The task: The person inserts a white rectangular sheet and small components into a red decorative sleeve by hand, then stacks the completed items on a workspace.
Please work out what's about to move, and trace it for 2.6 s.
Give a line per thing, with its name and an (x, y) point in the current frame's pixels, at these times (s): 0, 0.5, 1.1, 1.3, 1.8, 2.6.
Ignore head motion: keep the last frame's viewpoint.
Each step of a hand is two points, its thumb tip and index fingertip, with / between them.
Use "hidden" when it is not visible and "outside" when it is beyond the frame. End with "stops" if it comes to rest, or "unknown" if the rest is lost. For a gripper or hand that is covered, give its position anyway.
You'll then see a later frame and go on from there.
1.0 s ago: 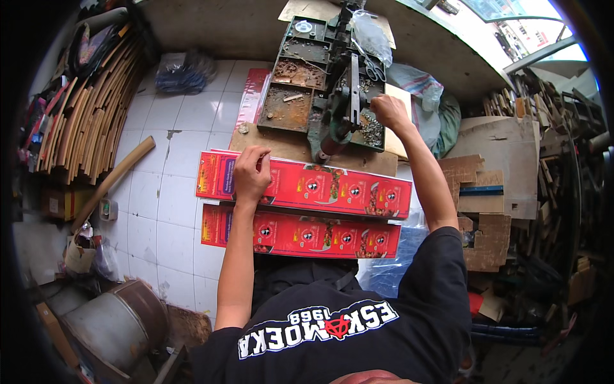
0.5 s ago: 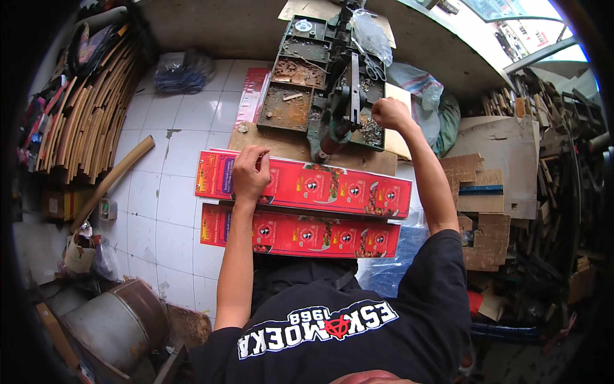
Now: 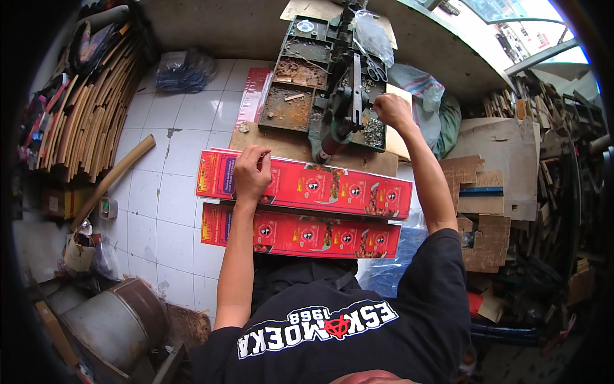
right hand: (379, 108)/(376, 109) (377, 118)/(376, 118) (375, 121)/(373, 121) (368, 119)/(366, 121) (369, 124)/(368, 126) (376, 129)/(377, 130)

